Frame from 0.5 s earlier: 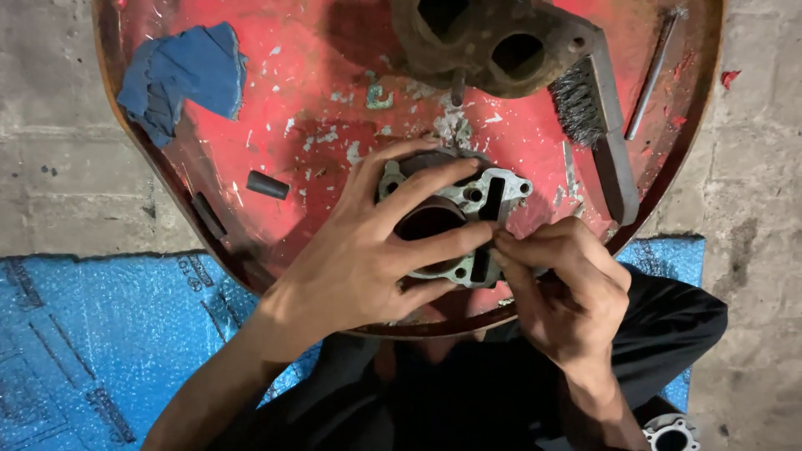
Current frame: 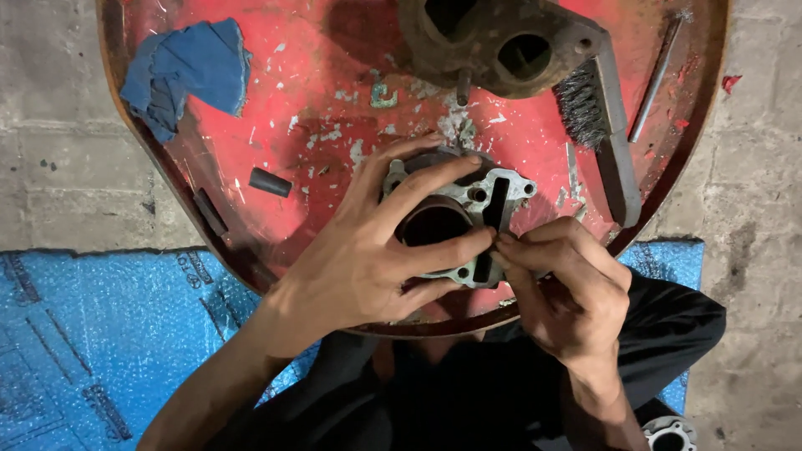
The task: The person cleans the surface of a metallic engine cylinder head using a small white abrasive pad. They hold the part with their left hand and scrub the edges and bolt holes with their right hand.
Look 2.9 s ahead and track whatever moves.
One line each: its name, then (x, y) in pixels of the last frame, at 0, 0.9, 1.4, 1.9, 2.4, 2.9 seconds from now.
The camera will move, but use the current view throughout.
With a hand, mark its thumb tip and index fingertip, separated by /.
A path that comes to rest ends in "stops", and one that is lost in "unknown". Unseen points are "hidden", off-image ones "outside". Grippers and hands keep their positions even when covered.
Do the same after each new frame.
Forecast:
metal engine cylinder head: (457, 223) (459, 223) (456, 223) (454, 230) (465, 230) (484, 237)
small abrasive pad: hidden hidden hidden (526, 262) (586, 254) (571, 259)
left hand: (454, 278)/(488, 241) (452, 276)/(491, 238) (466, 270)/(482, 252) (482, 285)/(483, 209) (490, 289)/(477, 198) (481, 290)/(460, 206)
right hand: (497, 254)/(507, 250) (498, 251)/(514, 249) (489, 270)/(493, 263) (550, 266)/(561, 263) (545, 263)/(568, 257) (585, 270)/(566, 265)

